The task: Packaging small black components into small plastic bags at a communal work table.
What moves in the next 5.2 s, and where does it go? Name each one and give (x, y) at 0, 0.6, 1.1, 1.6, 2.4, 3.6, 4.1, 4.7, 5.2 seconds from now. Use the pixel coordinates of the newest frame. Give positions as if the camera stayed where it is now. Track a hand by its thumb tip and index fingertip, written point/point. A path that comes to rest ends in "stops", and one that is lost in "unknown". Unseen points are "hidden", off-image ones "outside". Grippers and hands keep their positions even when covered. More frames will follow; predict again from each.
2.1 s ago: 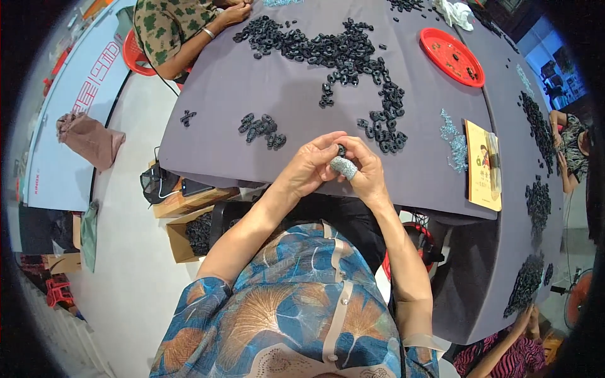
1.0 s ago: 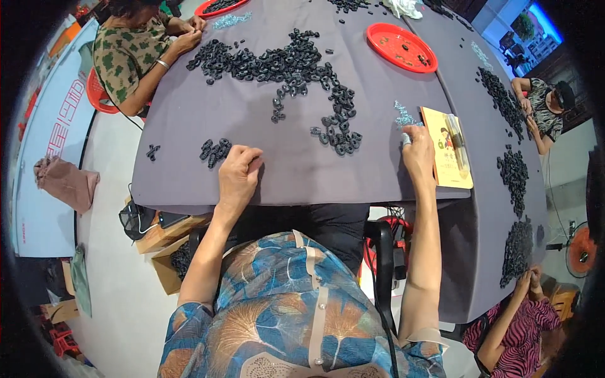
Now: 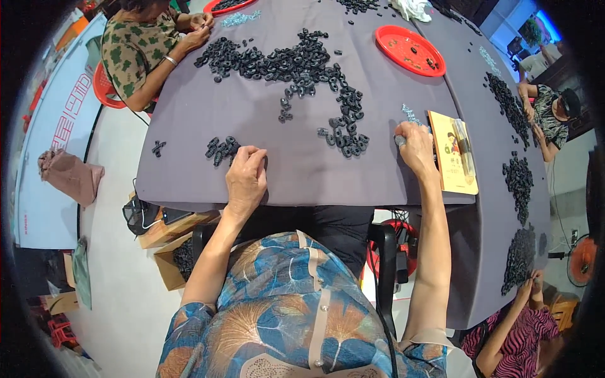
small metal spring: hidden hidden hidden hidden (371, 152) (363, 161) (360, 164) (357, 166) (354, 161)
left hand: (261, 161)/(264, 153) (261, 163)/(264, 153) (261, 163)/(264, 155) (262, 162)/(264, 156) (366, 156)/(370, 151) (360, 166)/(365, 157) (356, 168)/(358, 159) (351, 167)/(353, 163) (349, 162)/(352, 155)
right hand: (406, 141)/(400, 134) (407, 144)/(401, 132) (400, 149)/(393, 140) (396, 143)/(392, 137) (375, 156)/(371, 157) (367, 163)/(362, 167) (362, 165)/(357, 168) stops

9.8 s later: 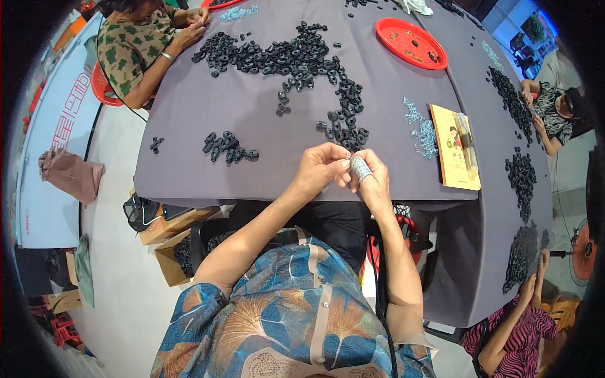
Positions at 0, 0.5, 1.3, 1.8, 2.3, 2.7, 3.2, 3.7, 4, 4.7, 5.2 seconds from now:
left hand: (347, 161)/(349, 155) (344, 159)/(349, 156) (344, 157)/(345, 153) (342, 160)/(347, 156) (343, 162)/(345, 159) (346, 164)/(346, 159) (344, 154)/(345, 157) (343, 154)/(344, 155) (342, 156)/(345, 156) (338, 147)/(341, 146) (330, 139)/(333, 140)
right hand: (356, 159)/(351, 162) (356, 160)/(352, 166) (356, 159)/(350, 167) (354, 161)/(350, 172) (349, 165)/(350, 159) (353, 166)/(350, 158) (353, 167)/(354, 160) (344, 167)/(347, 157) (348, 165)/(345, 158) (410, 135)/(417, 125) (342, 156)/(339, 151)

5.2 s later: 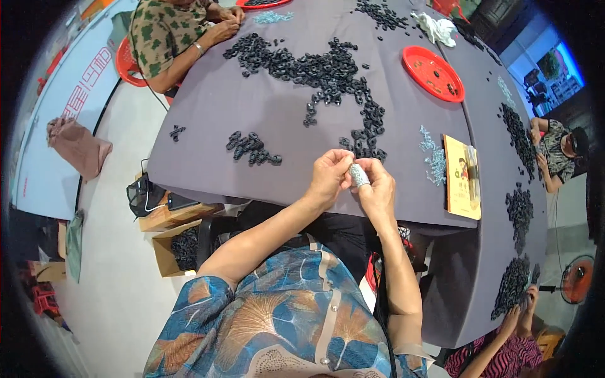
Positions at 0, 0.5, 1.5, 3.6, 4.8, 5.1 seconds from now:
black plastic clip piece: hidden hidden hidden (348, 163) (311, 151) (311, 151)
left hand: (349, 155)/(352, 156) (332, 166)/(335, 158) (317, 136)/(316, 133) (345, 156)/(347, 155) (303, 147)/(306, 145) (302, 148)/(307, 145)
right hand: (359, 173)/(357, 168) (365, 172)/(363, 171) (359, 172)/(359, 172) (355, 178)/(357, 171) (314, 126)/(311, 117) (317, 132)/(313, 121)

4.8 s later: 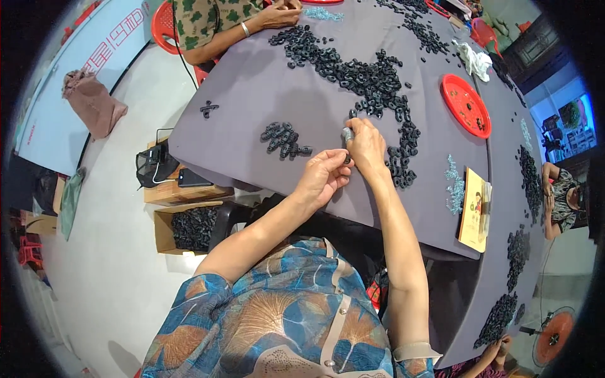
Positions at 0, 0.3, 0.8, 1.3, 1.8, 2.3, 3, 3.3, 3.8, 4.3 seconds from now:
black plastic clip piece: (347, 159) (346, 158) (354, 161) (366, 172) (367, 172) (364, 173) (361, 172) (361, 176) (363, 178) (358, 180)
left hand: (340, 153)/(343, 151) (339, 153)/(343, 152) (351, 155)/(353, 155) (366, 165)/(366, 164) (367, 166)/(366, 166) (366, 167)/(365, 166) (365, 171)/(365, 168) stops
right hand: (352, 134)/(350, 124) (352, 140)/(351, 128) (371, 172)/(371, 168) (378, 179)/(377, 172) (371, 181)/(374, 175) (373, 188)/(367, 186) (371, 190)/(365, 186) (372, 192)/(366, 188) (362, 188)/(368, 172) (360, 189)/(366, 178)

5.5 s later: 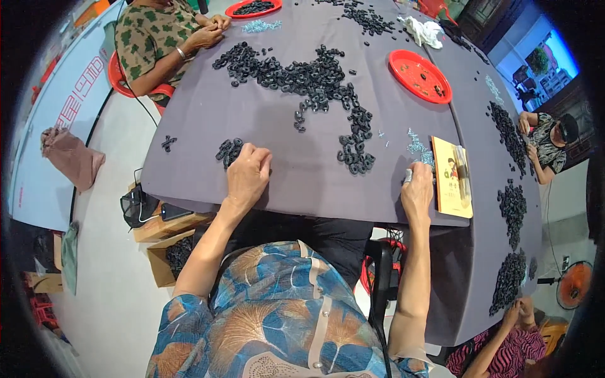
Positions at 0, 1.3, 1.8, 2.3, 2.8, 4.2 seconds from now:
black plastic clip piece: hidden hidden (299, 117) (301, 110) (317, 160) hidden
left hand: (269, 157)/(268, 154) (302, 134)/(300, 132) (288, 114)/(288, 111) (302, 115)/(296, 111) (315, 151)/(317, 148) (315, 162)/(315, 156)
right hand: (414, 176)/(413, 167) (405, 145)/(405, 137) (349, 173)/(347, 160) (334, 189)/(324, 171) (339, 185)/(331, 166) (319, 173)/(318, 158)

